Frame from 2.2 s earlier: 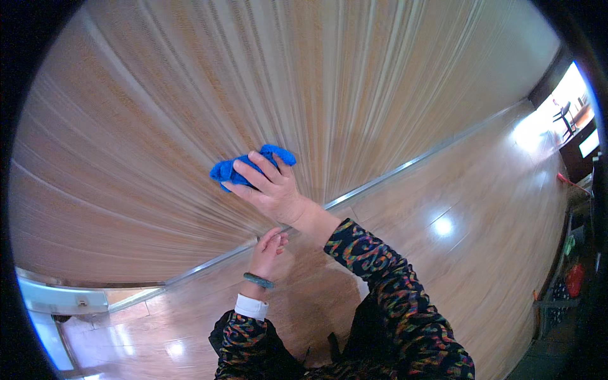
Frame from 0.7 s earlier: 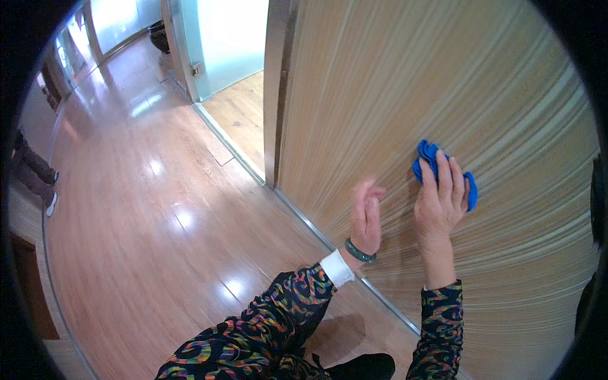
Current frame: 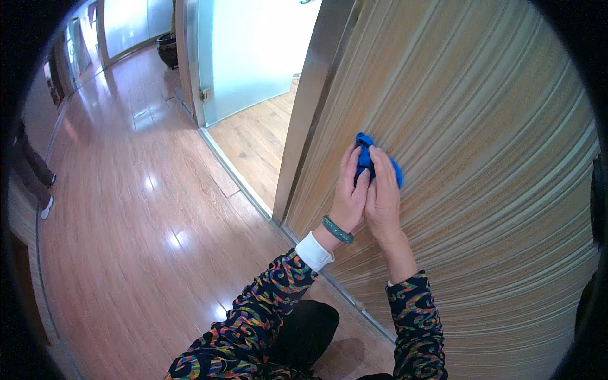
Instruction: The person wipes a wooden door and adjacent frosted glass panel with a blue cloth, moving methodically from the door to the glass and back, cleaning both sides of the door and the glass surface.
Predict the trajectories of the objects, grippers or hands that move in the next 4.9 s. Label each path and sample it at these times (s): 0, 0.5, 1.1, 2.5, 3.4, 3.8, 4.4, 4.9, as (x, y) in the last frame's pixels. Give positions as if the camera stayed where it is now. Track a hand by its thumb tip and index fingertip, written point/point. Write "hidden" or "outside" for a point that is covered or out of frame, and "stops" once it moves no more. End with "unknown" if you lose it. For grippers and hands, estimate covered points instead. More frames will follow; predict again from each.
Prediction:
blue cleaning cloth: (374, 162) (323, 133) (289, 155) (300, 152) (352, 144) (354, 152) (335, 233) (275, 156)
left hand: (364, 174)/(359, 148) (321, 124)/(308, 101) (291, 151)/(273, 135) (320, 160)/(308, 136) (364, 154)/(358, 134) (366, 158)/(359, 137) (349, 243)/(361, 225) (288, 153)/(277, 136)
right hand: (369, 175)/(370, 151) (388, 202)/(380, 186) (401, 150)/(392, 132) (308, 184)/(299, 168) (388, 229)/(384, 222) (378, 304)/(376, 299) (340, 369)/(340, 361) (351, 330)/(352, 320)

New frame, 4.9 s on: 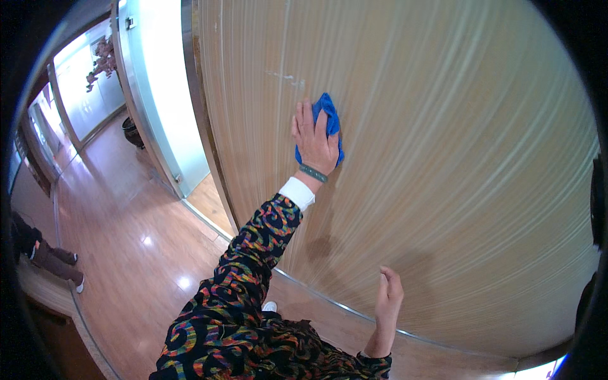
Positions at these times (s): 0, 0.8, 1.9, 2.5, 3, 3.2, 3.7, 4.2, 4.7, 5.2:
blue cleaning cloth: (321, 130) (298, 103) (380, 190) (388, 185) (416, 185) (421, 180) (443, 190) (444, 176) (461, 181) (484, 185)
left hand: (336, 130)/(324, 109) (299, 100)/(290, 88) (389, 196)/(385, 182) (394, 193)/(392, 176) (414, 196)/(411, 179) (414, 186)/(408, 173) (445, 203)/(441, 189) (448, 182)/(448, 168) (435, 180)/(436, 167) (427, 179)/(428, 166)
right hand: (383, 278)/(382, 270) (392, 232)/(389, 225) (401, 229)/(398, 223) (403, 231)/(400, 227) (418, 207)/(417, 196) (414, 197)/(415, 184) (430, 203)/(439, 194) (436, 180)/(446, 172) (451, 180)/(463, 178) (484, 182)/(491, 183)

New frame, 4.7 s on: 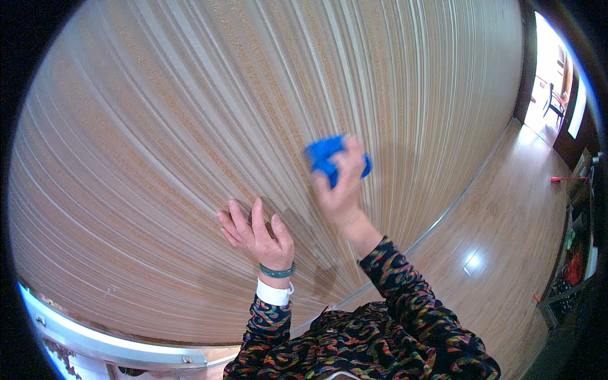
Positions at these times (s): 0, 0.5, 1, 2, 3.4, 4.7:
blue cleaning cloth: (335, 159) (402, 108) (376, 88) (340, 195) (367, 218) (333, 261)
left hand: (273, 216)/(256, 200) (263, 224)/(246, 209) (261, 230)/(244, 214) (270, 258)/(249, 244) (289, 245)/(274, 227) (304, 251)/(296, 234)
right hand: (317, 172)/(332, 155) (399, 103)/(415, 91) (351, 97)/(367, 71) (328, 200)/(310, 187) (358, 224)/(350, 218) (329, 257)/(326, 249)

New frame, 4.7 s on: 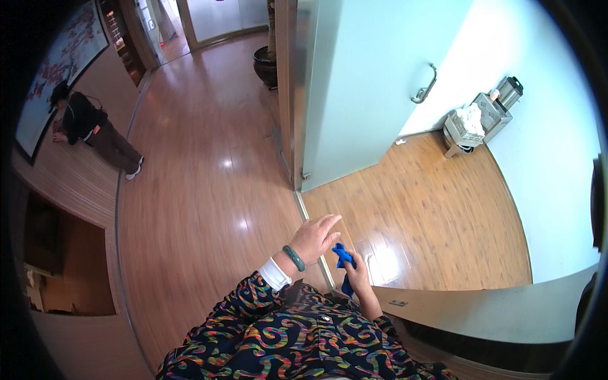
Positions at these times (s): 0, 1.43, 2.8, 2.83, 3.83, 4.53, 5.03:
blue cleaning cloth: (346, 266) (385, 94) (385, 143) (383, 147) (352, 172) (359, 103) (333, 137)
left hand: (337, 234)/(338, 215) (331, 233)/(329, 213) (332, 212)/(333, 193) (333, 212)/(336, 193) (339, 168)/(344, 143) (363, 123)/(367, 94) (338, 145)/(340, 125)
right hand: (345, 261)/(345, 251) (356, 104)/(369, 77) (383, 151)/(382, 132) (382, 155)/(382, 137) (393, 194)/(380, 146) (394, 193)/(380, 168) (385, 197)/(373, 177)

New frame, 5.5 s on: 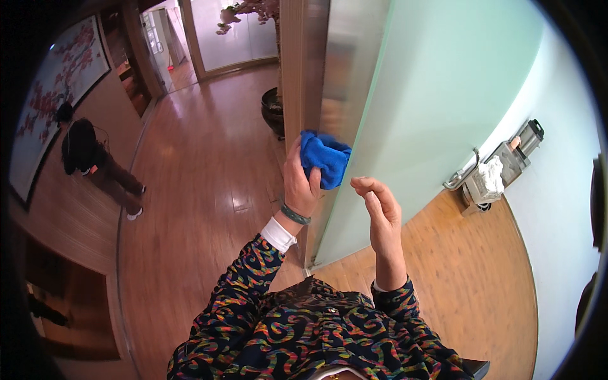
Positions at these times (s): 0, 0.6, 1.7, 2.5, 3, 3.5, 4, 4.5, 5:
blue cleaning cloth: (324, 159) (324, 116) (316, 175) (324, 172) (305, 211) (341, 181) (361, 145) (353, 156) (400, 110)
left hand: (321, 162)/(301, 136) (332, 111)/(304, 77) (333, 193)/(311, 168) (333, 189)/(344, 179) (313, 225)/(320, 219) (337, 179)/(332, 162) (358, 191)/(346, 138) (352, 208)/(337, 151) (359, 210)/(339, 158)
right hand: (368, 195)/(357, 184) (358, 199)/(348, 190) (363, 202)/(354, 193) (378, 197)/(371, 188) (378, 196)/(372, 188) (346, 221)/(349, 198) (366, 157)/(374, 134) (332, 169)/(349, 150) (395, 123)/(397, 103)

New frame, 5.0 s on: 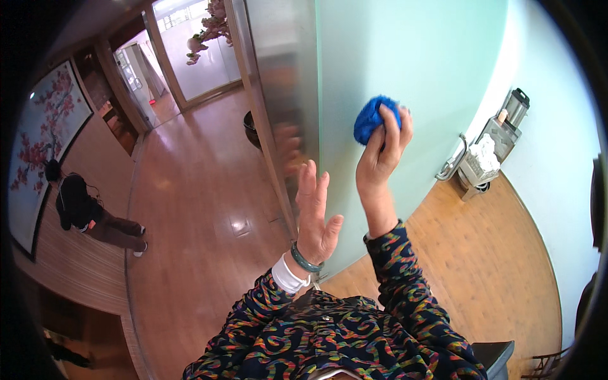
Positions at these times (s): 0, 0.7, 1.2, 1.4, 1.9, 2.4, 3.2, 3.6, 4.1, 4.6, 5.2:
blue cleaning cloth: (378, 120) (353, 162) (368, 148) (359, 122) (331, 142) (380, 145) (378, 159) (374, 180) (380, 181) (377, 181) (382, 181)
left hand: (342, 218)/(321, 170) (350, 230)/(332, 183) (354, 226)/(340, 184) (349, 224)/(334, 184) (332, 224)/(316, 186) (335, 222)/(324, 191) (344, 215)/(339, 188) (362, 225)/(360, 198) (368, 228)/(368, 205) stops
right hand: (375, 133)/(374, 114) (341, 164)/(343, 147) (356, 149)/(362, 131) (349, 135)/(350, 116) (308, 157)/(304, 143) (368, 149)/(378, 134) (368, 168)/(378, 153) (371, 184)/(382, 168) (379, 181)/(389, 170) (376, 180)/(386, 170) (379, 185)/(393, 172)

